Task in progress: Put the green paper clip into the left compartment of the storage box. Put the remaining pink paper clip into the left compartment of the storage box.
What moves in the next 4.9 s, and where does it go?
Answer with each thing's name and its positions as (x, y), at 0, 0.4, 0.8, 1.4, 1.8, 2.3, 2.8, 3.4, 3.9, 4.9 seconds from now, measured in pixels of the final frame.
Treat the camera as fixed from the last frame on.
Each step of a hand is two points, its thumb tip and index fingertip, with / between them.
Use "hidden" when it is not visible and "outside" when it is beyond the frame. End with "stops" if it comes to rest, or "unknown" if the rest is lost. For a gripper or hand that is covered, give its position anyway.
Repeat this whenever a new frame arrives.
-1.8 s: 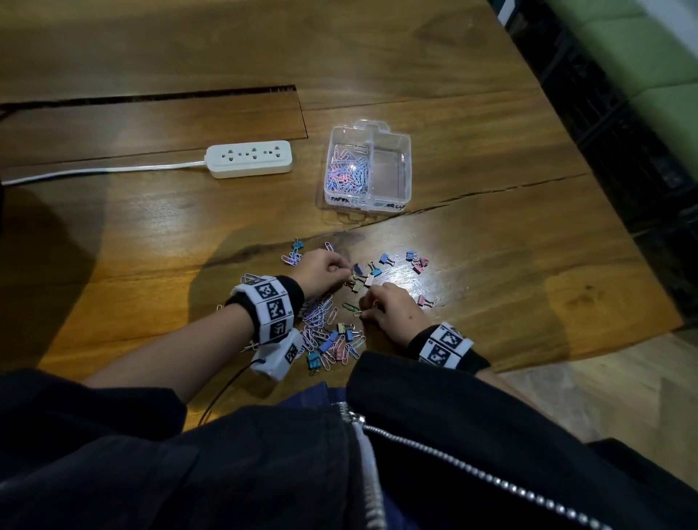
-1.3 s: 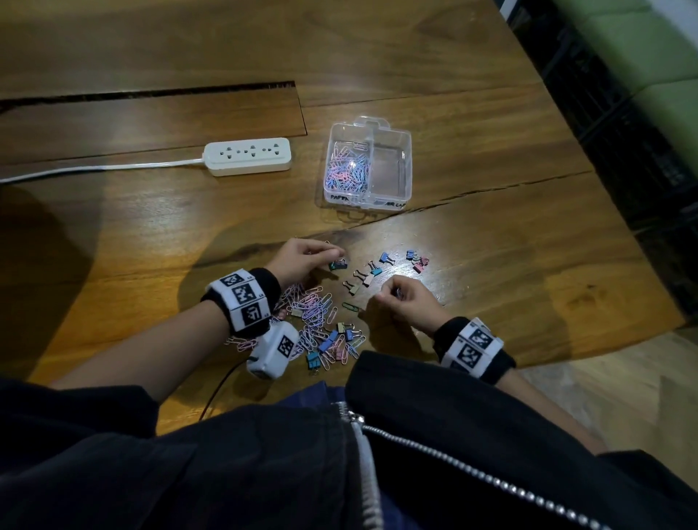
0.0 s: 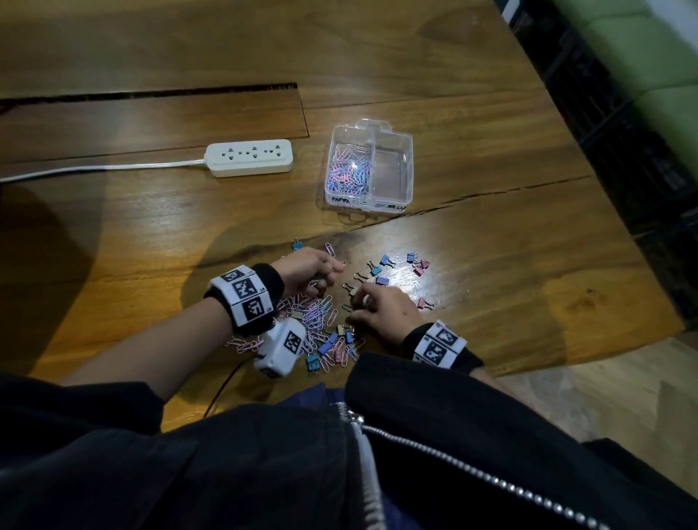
green paper clip: (349, 309) (365, 303) (369, 301) hidden hidden hidden hidden hidden (350, 157) (350, 157)
teal binder clip: (350, 271) (335, 266) stops
bunch of pastel paper clips: hidden hidden hidden hidden (312, 305) (298, 291) (293, 287) (342, 161) hidden hidden
left hand: (330, 267)/(341, 271) (343, 315)/(322, 284) (326, 283)/(319, 293) (321, 319)/(306, 292) (324, 306)/(308, 300) (299, 286)/(298, 291) (312, 268)/(311, 281) (319, 106)/(343, 150) (295, 268)/(303, 245) (295, 268)/(292, 262)
right hand: (347, 313)/(353, 302) (370, 297)/(375, 302) (384, 282)/(382, 287) (362, 303)/(367, 306) (348, 280)/(345, 289) (327, 310)/(317, 286) (336, 305)/(345, 304) (357, 121)/(360, 137) (326, 251)/(331, 241) (350, 295)/(337, 292)

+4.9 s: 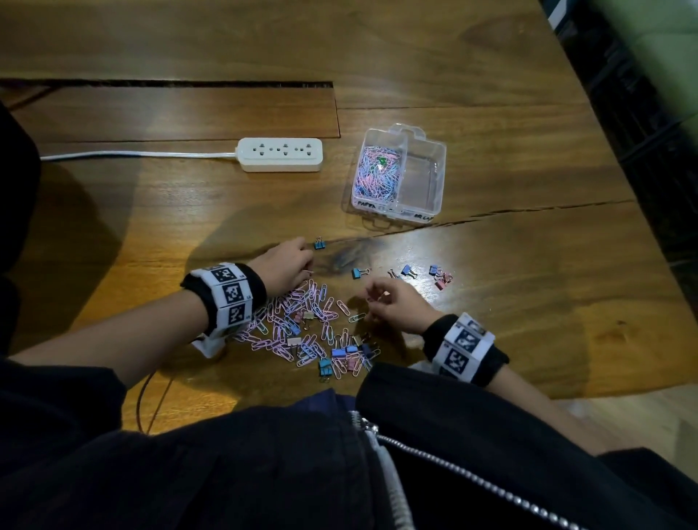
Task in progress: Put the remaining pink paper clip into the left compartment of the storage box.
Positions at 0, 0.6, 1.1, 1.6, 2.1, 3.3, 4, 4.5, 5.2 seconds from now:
bunch of pastel paper clips: hidden (294, 272) (311, 289) (301, 290) (289, 292) (277, 291) (275, 286) hidden hidden
left hand: (316, 270)/(313, 263) (300, 251)/(306, 259) (324, 297)/(299, 274) (309, 268)/(307, 283) (304, 268)/(312, 278) (294, 276)/(289, 285) (293, 309)/(275, 270) (289, 304)/(283, 309) (353, 213)/(350, 223)
right hand: (369, 303)/(356, 299) (331, 320)/(321, 302) (339, 316)/(328, 303) (357, 299)/(350, 292) (342, 282)/(335, 289) (342, 279)/(348, 283) (315, 310)/(319, 303) (290, 324)/(301, 292) (376, 204)/(384, 216)

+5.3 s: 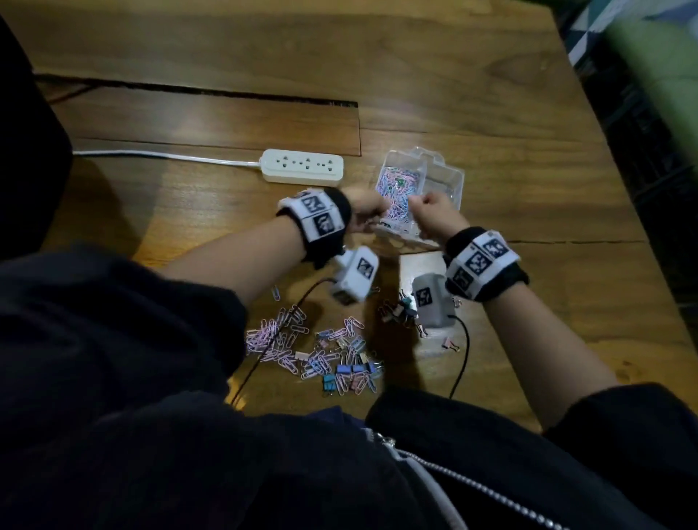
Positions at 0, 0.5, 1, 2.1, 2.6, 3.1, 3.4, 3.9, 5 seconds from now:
blue binder clip: (359, 369) (359, 369) (359, 369) (359, 369) (359, 369) (359, 369) (359, 369) (359, 369) (360, 333)
pale pink binder clip: (302, 356) (302, 356) (302, 356) (302, 356) (302, 356) (302, 356) (306, 355) hidden (352, 292)
left hand: (384, 209)/(383, 213) (401, 178)/(403, 185) (276, 360)/(287, 316) (335, 338)/(339, 323) (341, 317)/(341, 309) (321, 318)/(326, 307) (308, 363)/(315, 346) (324, 346)/(327, 335) (360, 338)/(363, 328)
right hand: (406, 197)/(412, 208) (410, 190)/(397, 183) (357, 333)/(358, 321) (338, 351)/(340, 327) (376, 315)/(376, 305) (329, 340)/(329, 325) (351, 318)/(353, 321) (367, 370)/(362, 350) (401, 322)/(401, 317)

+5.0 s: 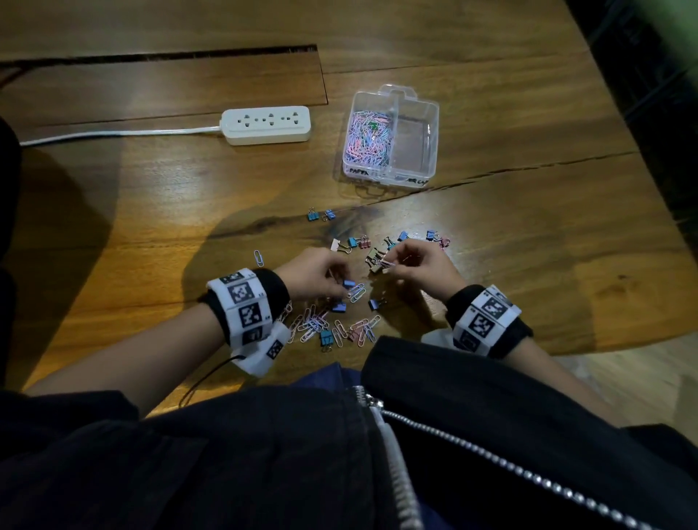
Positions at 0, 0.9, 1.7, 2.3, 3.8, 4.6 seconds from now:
blue binder clip: (349, 284) (327, 235) (327, 228) stops
blue binder clip: (339, 308) (339, 308) (333, 290) (320, 251) stops
teal binder clip: (326, 338) (326, 338) (326, 338) (325, 339) (331, 240) hidden
left hand: (350, 290)/(352, 280) (333, 248)/(338, 232) (340, 296)/(341, 275) (327, 345)/(338, 330) (336, 247)/(336, 231) (368, 259)/(376, 257)
right hand: (389, 269)/(388, 262) (370, 305)/(372, 290) (371, 290)/(375, 279) (403, 279)/(403, 277) (384, 276)/(384, 266) (370, 318)/(357, 291)

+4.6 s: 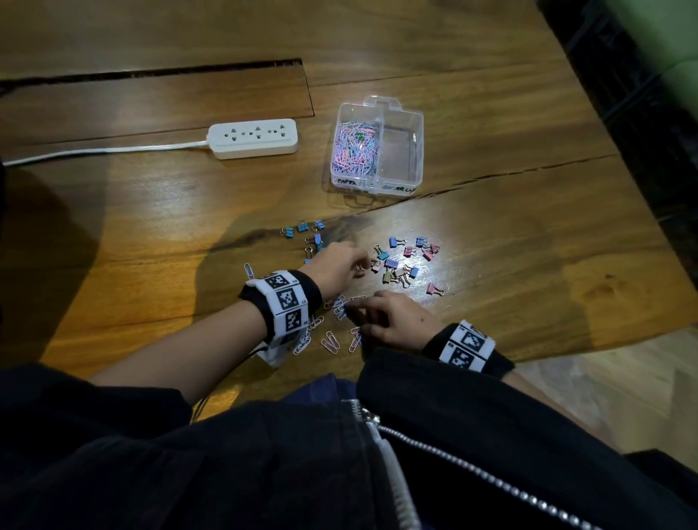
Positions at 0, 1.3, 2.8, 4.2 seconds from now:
bunch of pastel paper clips: hidden (289, 321) (322, 318) (318, 313)
left hand: (359, 268)/(367, 266) (263, 350)/(264, 289) (311, 317)/(319, 293) (331, 337)/(322, 287)
right hand: (363, 327)/(349, 301) (369, 358)/(365, 316) (339, 310)/(334, 296) (328, 302)/(332, 288)

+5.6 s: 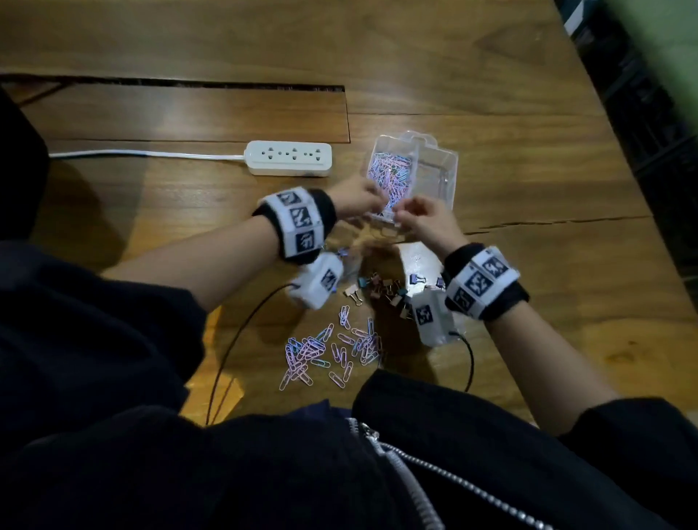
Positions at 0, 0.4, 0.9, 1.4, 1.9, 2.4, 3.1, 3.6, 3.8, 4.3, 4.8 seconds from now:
bunch of pastel paper clips: (308, 352) (309, 350) (343, 353) (353, 344) (320, 319) (332, 348) (320, 330) hidden hidden hidden (310, 322)
left hand: (384, 207)/(390, 206) (303, 372)/(312, 321) (345, 367)/(350, 309) (347, 340)/(350, 330) (319, 313)/(332, 311) (344, 372)/(342, 329) (340, 310)/(336, 320) (296, 381)/(302, 346) (303, 376)/(309, 336) (346, 336)/(341, 321) (326, 296)/(324, 307)
right hand: (396, 216)/(390, 215) (344, 338)/(340, 304) (359, 389)/(372, 322) (349, 360)/(349, 317) (348, 341)/(347, 335) (380, 320)/(376, 313) (393, 297)/(391, 316) (380, 369)/(384, 352) (360, 351)/(373, 345) (359, 340)/(362, 325) (370, 322)/(372, 330)

